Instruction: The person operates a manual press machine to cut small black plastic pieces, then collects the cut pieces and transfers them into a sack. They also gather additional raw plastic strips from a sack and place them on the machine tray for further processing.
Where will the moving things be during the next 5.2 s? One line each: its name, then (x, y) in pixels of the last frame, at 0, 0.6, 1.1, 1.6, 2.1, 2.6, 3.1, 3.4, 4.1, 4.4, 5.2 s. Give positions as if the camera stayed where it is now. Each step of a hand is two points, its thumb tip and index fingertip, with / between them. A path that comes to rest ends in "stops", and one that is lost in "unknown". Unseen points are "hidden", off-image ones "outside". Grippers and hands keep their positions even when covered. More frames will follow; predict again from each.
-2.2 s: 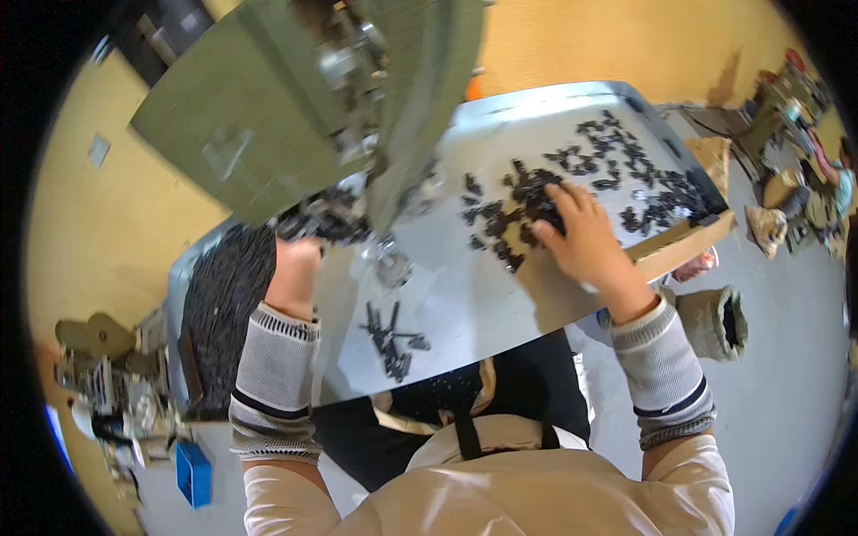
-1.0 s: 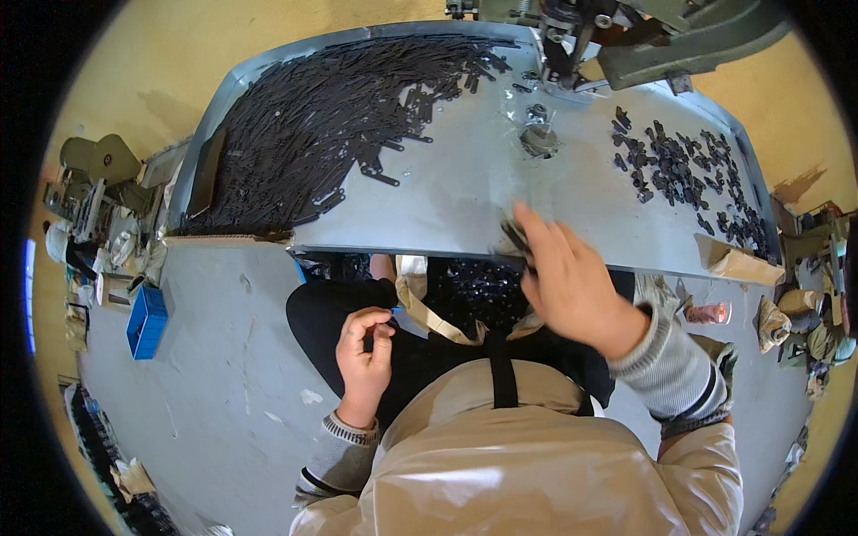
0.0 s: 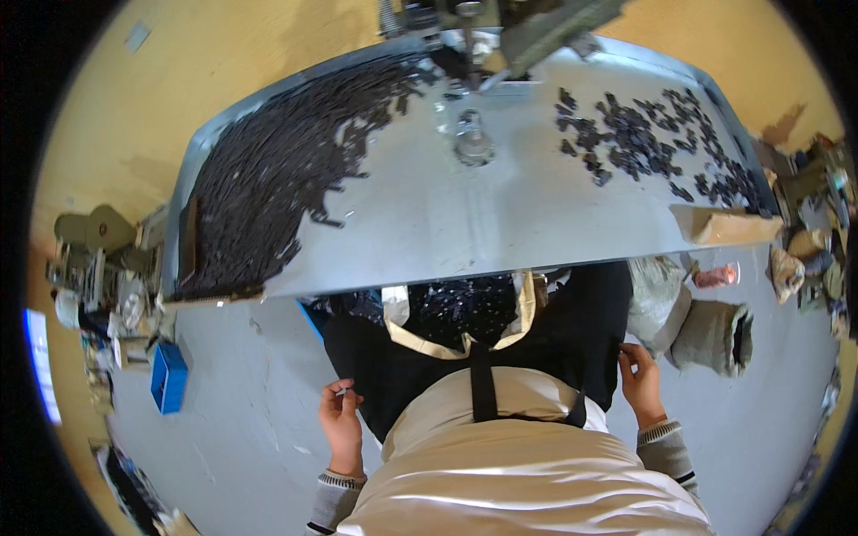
left hand: (349, 390)/(349, 383) (358, 339)/(360, 335) (339, 369)/(340, 366) (340, 414)/(341, 414) (356, 416)/(358, 416) (419, 458)/(420, 459) (400, 435)/(401, 434) (389, 431)/(389, 430) (353, 362)/(348, 355) (390, 263)/(367, 213) (411, 285)/(392, 228)
right hand: (624, 356)/(624, 346) (611, 382)/(613, 374) (620, 352)/(621, 343) (608, 337)/(609, 327) (601, 340)/(600, 329) (576, 313)/(574, 298) (561, 335)/(558, 319) (562, 334)/(558, 321) (563, 313)/(557, 295) (531, 280)/(493, 212) (540, 303)/(509, 241)

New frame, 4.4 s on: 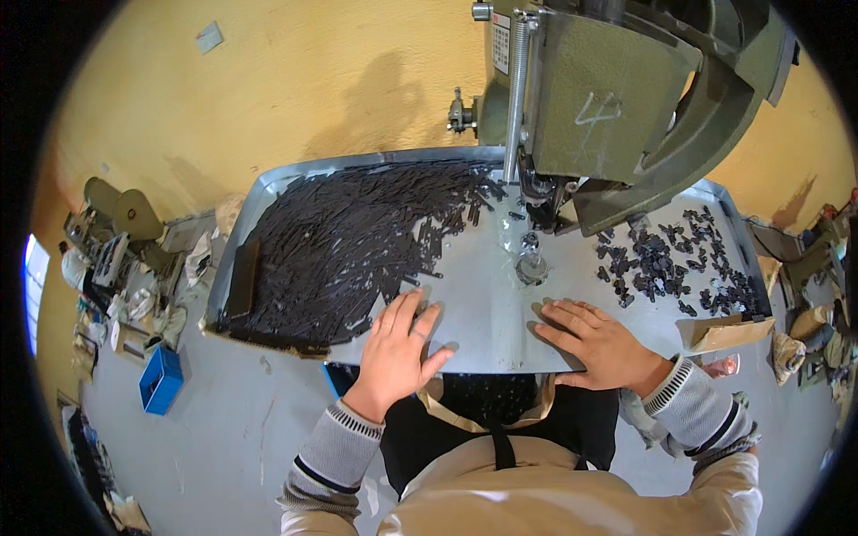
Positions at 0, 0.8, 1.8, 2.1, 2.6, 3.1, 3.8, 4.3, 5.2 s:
wooden chair with cardboard seat and black jacket: hidden hidden outside (533, 535) outside outside outside outside outside
left hand: (451, 352)/(439, 309) (463, 372)/(454, 323) (454, 351)/(448, 302) (449, 342)/(448, 295) (451, 346)/(446, 295) (440, 342)/(436, 292) (420, 326)/(423, 283) (406, 319)/(414, 283) (407, 304)/(417, 268)
right hand: (561, 379)/(542, 325) (563, 396)/(546, 345) outside outside outside outside unknown

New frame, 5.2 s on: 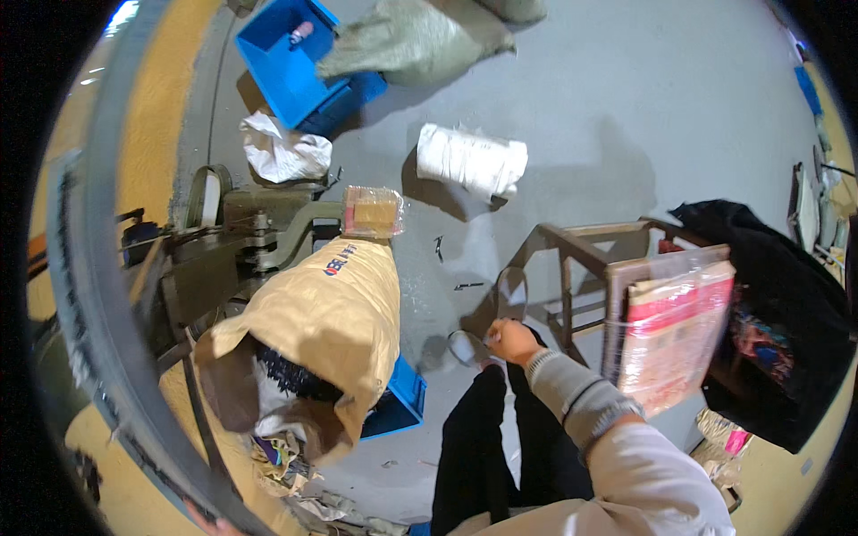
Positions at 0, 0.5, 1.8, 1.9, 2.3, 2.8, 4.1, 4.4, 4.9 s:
gray slipper: (512, 292) (512, 292) (456, 295) (446, 269) (429, 247) (369, 268) (524, 317) stops
left hand: (215, 508)/(189, 493) (212, 503)/(187, 493) (459, 377)/(433, 337) (462, 361)/(417, 323) (471, 374)/(409, 329) (419, 369)/(424, 331) (481, 332)/(482, 330) (484, 297)/(483, 298) (479, 337)/(467, 335)
right hand: (491, 345)/(495, 335) (488, 348)/(491, 340) (643, 360)/(657, 364) (641, 360)/(655, 364) (637, 361)/(653, 365) (637, 360)/(652, 365) (637, 357)/(652, 362) (555, 490)/(557, 483) outside

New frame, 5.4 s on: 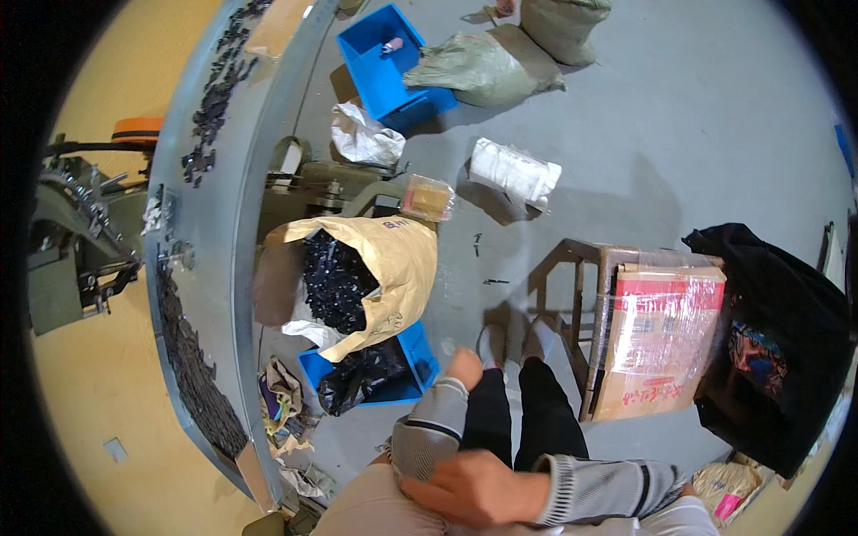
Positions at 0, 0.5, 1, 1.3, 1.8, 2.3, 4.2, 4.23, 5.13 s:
brown paper sack of black parts: (351, 279) (351, 279) (351, 279) (351, 279) (351, 279) (351, 279) (382, 292) (381, 292) (350, 276)
left hand: (470, 365)/(466, 362) (455, 252)/(463, 254) (461, 265)/(467, 270) (452, 255)/(458, 260) (468, 258)/(467, 262) (480, 253)/(470, 253) (384, 380)/(388, 379) (385, 382)/(389, 381) (367, 382)/(356, 354)
right hand: (444, 492)/(423, 474) (448, 405)/(463, 395) (479, 352)/(486, 349) (474, 354)/(479, 344) (475, 352)/(466, 350) (497, 288)/(497, 284) (358, 295)/(360, 248) (355, 297)/(358, 250) (381, 328)/(374, 317)

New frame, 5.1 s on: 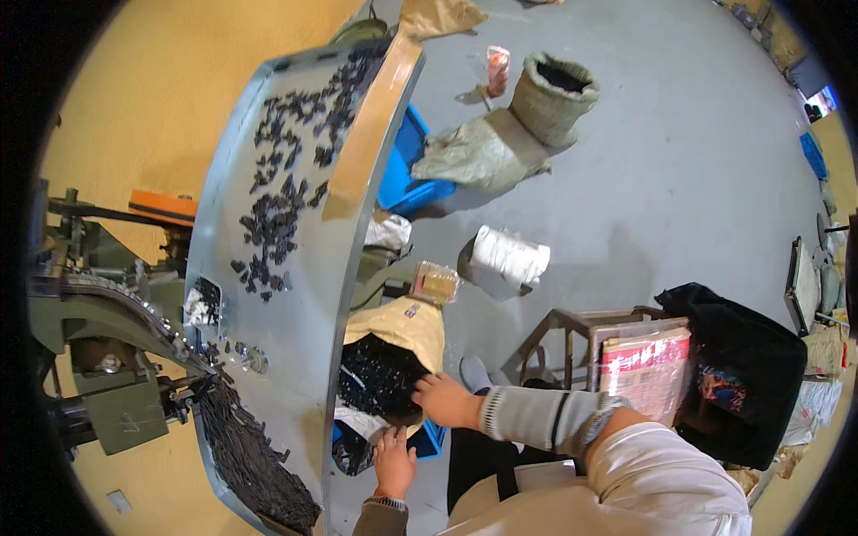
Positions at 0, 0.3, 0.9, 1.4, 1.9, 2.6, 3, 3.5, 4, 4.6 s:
brown paper sack of black parts: (389, 364) (402, 351) stops
left hand: (415, 450)/(404, 428) (466, 435)/(459, 419) (489, 300)/(481, 287) (517, 197)/(504, 202) (513, 135)/(501, 139) (384, 109)/(371, 92) (381, 81)/(375, 86) outside outside outside
right hand: (428, 408)/(420, 400) (576, 397)/(572, 385) (639, 282)/(640, 274) (651, 155)/(647, 152) (620, 117)/(619, 120) (491, 23)/(483, 25) (512, 17)/(505, 18) outside outside outside

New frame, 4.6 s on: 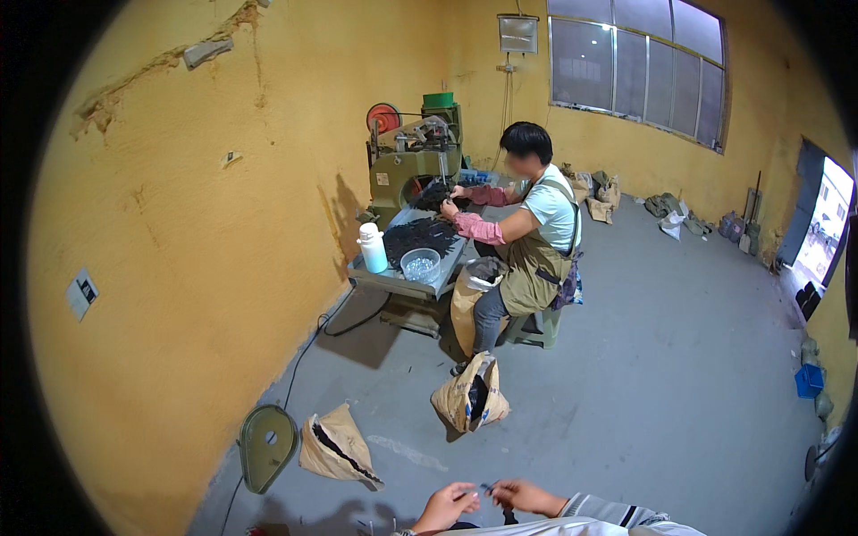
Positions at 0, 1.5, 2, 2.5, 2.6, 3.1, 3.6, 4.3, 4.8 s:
left hand: (472, 495)/(474, 490) (478, 351)/(475, 357) (510, 450)/(505, 451) outside outside outside unknown
right hand: (493, 491)/(487, 497) (478, 218)/(477, 217) (470, 294)/(466, 299) (471, 476)/(472, 479) (452, 496)/(453, 499) outside outside unknown

